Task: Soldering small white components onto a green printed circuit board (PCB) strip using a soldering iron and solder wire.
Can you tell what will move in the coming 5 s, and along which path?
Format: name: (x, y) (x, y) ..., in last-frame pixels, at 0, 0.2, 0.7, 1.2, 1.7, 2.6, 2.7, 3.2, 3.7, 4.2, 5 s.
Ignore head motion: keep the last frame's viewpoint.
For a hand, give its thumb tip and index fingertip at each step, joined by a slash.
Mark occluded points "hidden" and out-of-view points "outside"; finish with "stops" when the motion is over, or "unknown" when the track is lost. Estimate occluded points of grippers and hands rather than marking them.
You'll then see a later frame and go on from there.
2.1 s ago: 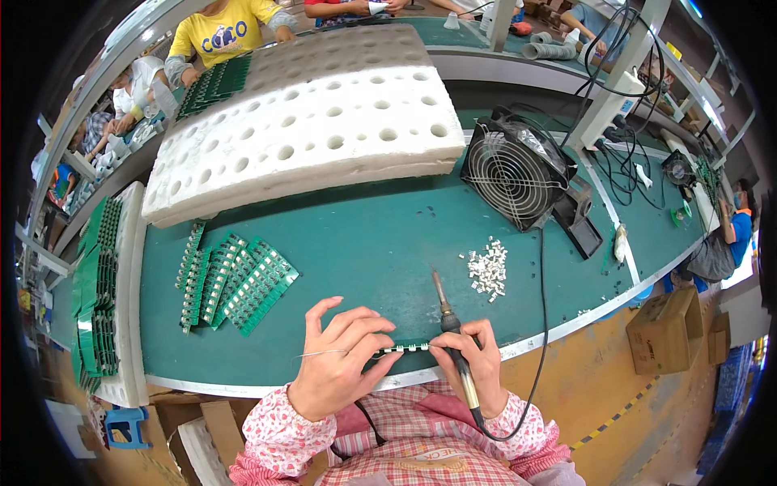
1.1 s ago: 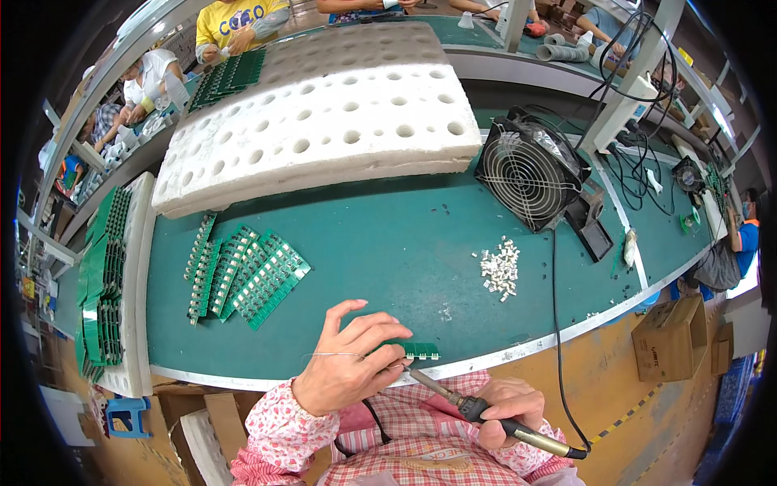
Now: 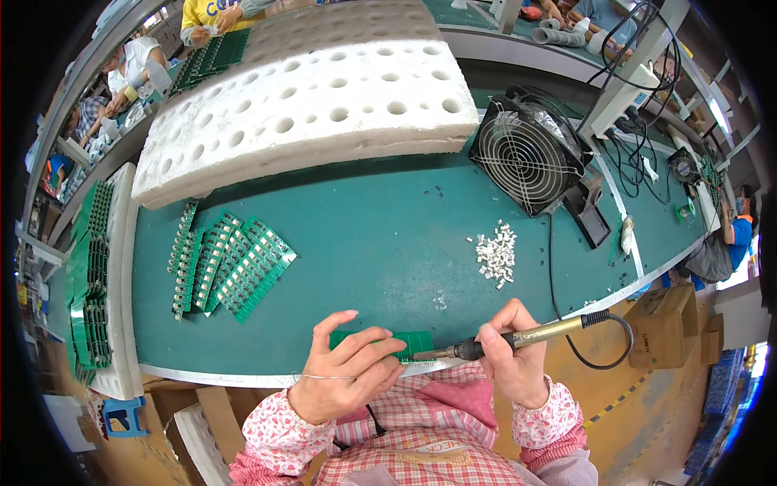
soldering iron: (488, 346) (488, 343) (505, 341) (462, 330) (466, 334) (460, 320) (407, 319) (316, 308) (467, 280) (469, 327) (468, 337)
green circuit board strip: (381, 345) (382, 345) (383, 345) (389, 339) (377, 338) (374, 340) (376, 335) (341, 329) (383, 333) (375, 334) (382, 343)
solder wire: (333, 378) (333, 377) (333, 375) (323, 344) (254, 347) (270, 343) (271, 341) (269, 334) (327, 311) (321, 316) (359, 328)
right hand: (478, 326)/(490, 334) (480, 324)/(491, 333) (487, 350)/(496, 331) (432, 345)/(441, 331) (435, 348)/(445, 335) (430, 340)/(430, 321) (394, 340)/(383, 324) (307, 332)/(309, 320) (431, 298)/(439, 281) (438, 339)/(446, 330) (435, 353)/(440, 343)

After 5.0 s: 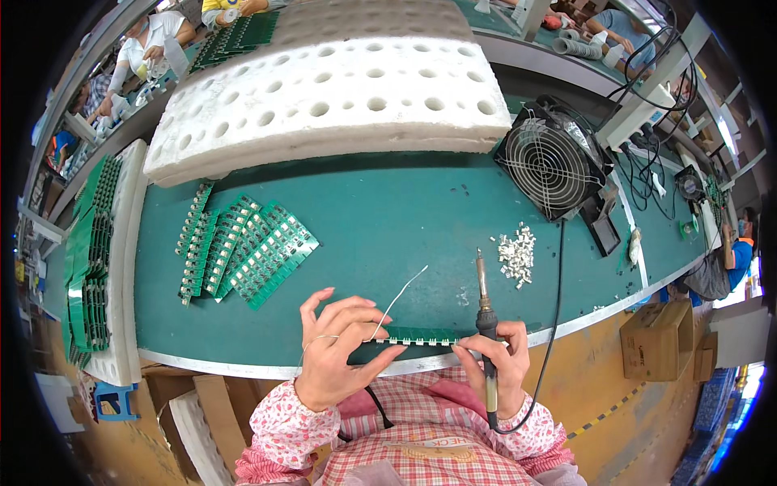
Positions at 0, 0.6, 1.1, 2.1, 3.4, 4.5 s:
soldering iron: (488, 334) (521, 349) (511, 342) (495, 338) (490, 327) (491, 320)
solder wire: (381, 321) (392, 325) (392, 326) (394, 342) (358, 298) (348, 314)
left hand: (397, 349)/(383, 336) (395, 352)/(381, 349) (397, 355)/(381, 352) (399, 363)/(381, 360) (382, 340)/(364, 318) (375, 350)/(355, 331)
right hand: (454, 349)/(461, 339) (518, 350)/(523, 335) (503, 346)/(514, 328) (482, 321)/(495, 329) (457, 338)/(466, 329) (477, 318)/(488, 301)

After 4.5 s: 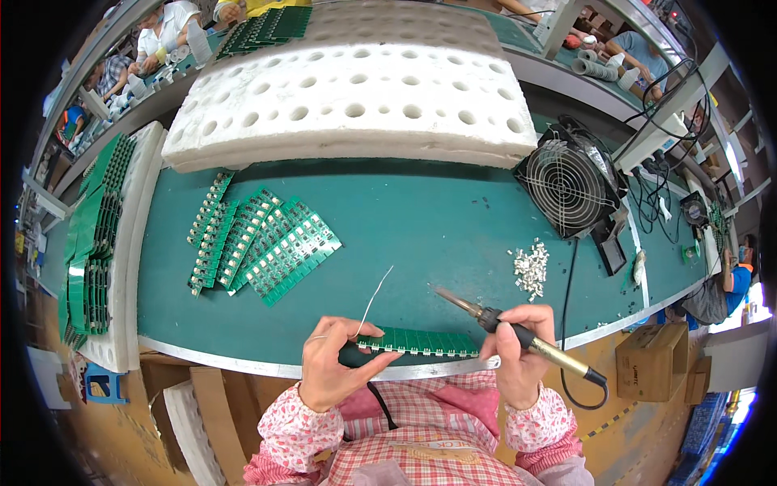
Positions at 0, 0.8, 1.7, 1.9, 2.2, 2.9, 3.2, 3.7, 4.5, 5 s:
soldering iron: (507, 329) (478, 311) (490, 340) (490, 338) (493, 331) (506, 331) (504, 325) (508, 329) (467, 329) (476, 342)
right hand: (495, 327)/(506, 311) (462, 313)/(472, 299) (483, 327)/(488, 329) (483, 323)/(487, 327) (487, 316)/(489, 324) (472, 341)/(487, 329) (473, 334)/(488, 322) (482, 335)/(492, 325) (447, 332)/(461, 316) (466, 337)/(474, 332)

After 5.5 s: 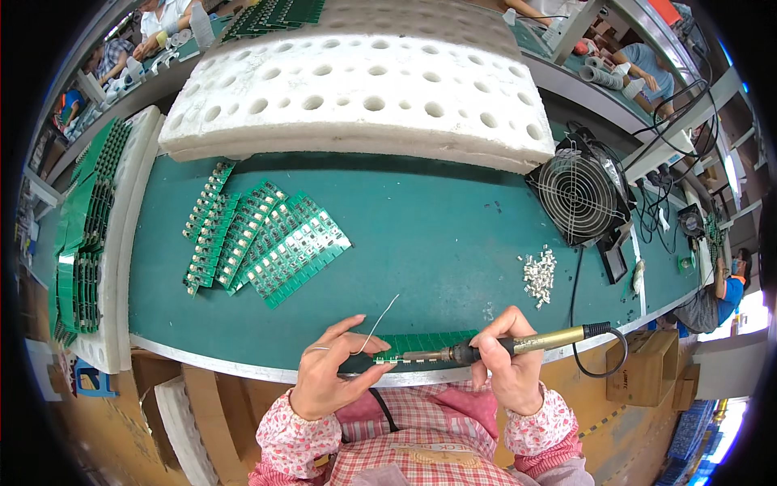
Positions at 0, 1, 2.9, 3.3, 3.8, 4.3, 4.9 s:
soldering iron: (486, 351) (513, 333) (532, 336) (530, 341) (545, 354) (510, 361) (509, 368)
green circuit board strip: (427, 346) (430, 340) (459, 329) (456, 333) (456, 338) stops
solder wire: (370, 333) (359, 319) (388, 309) (394, 326) (398, 340) (404, 345) (403, 352)
left hand: (388, 362)/(375, 351) (381, 349)/(368, 335) (403, 341)/(398, 326) (405, 349)/(403, 338) (405, 356)/(393, 355) (404, 363)/(397, 359) (407, 366)/(401, 360)
right hand: (477, 336)/(482, 340) (486, 342)/(496, 330) (506, 342)/(518, 335) (505, 346)/(517, 340) (517, 360)/(532, 350) (495, 360)/(507, 352) (505, 358)/(511, 358)

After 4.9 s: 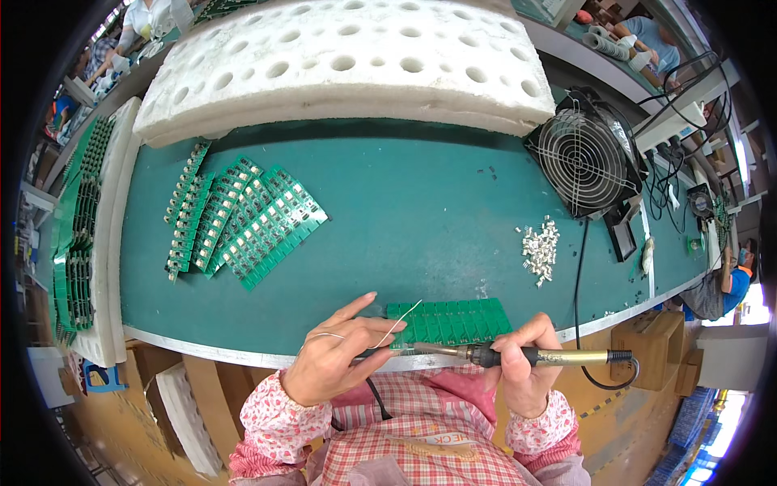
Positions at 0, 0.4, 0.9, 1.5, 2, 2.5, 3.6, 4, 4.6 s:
soldering iron: (503, 356) (494, 355) (494, 354) (542, 335) (555, 307) (533, 310) (505, 341) (511, 345) (551, 366)
solder wire: (387, 334) (390, 336) (390, 335) (390, 332) (378, 295) (367, 293) (375, 344) (426, 349) (441, 360)
left hand: (392, 350)/(384, 343) (393, 351)/(386, 342) (395, 350)/(387, 341) (395, 347)/(389, 338) (388, 322)/(380, 314) (382, 319)/(372, 311) (367, 353)/(380, 351) (417, 361)/(418, 358) (454, 373)/(447, 372)
right hand: (498, 345)/(506, 344) (484, 343)/(495, 344) (482, 342)/(492, 344) (541, 339)/(543, 328) (532, 310)/(544, 291) (511, 313)/(525, 294) (484, 343)/(491, 337) (489, 345)/(495, 337) (530, 370)/(544, 363)

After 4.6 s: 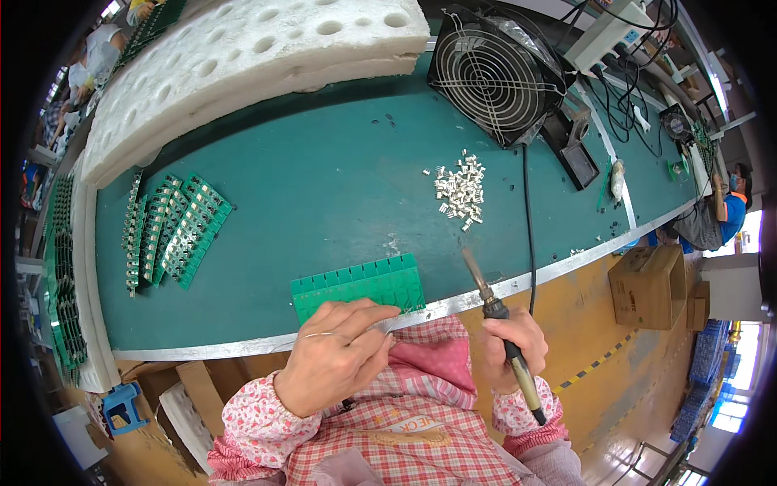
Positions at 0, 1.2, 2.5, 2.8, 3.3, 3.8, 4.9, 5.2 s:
soldering iron: (500, 324) (486, 357) (455, 359) (456, 359) (451, 363) (443, 361) (451, 365) (440, 367)
solder wire: (367, 330) (350, 342) (351, 343) (350, 343) (333, 340) (336, 337) (335, 342) (328, 346)
left hand: (385, 344)/(375, 343) (343, 351)/(327, 366) (355, 344)/(341, 360) (355, 346)/(342, 360) (341, 350)/(331, 360) (344, 347)/(332, 357) (335, 351)/(321, 361) (326, 354)/(311, 367)
right hand: (476, 332)/(487, 322) (483, 365)/(488, 352) (446, 359)/(455, 354) (448, 360)/(456, 354) (442, 365)/(450, 359) (432, 363)/(441, 356) (440, 367)/(448, 359) (430, 370)/(440, 362)

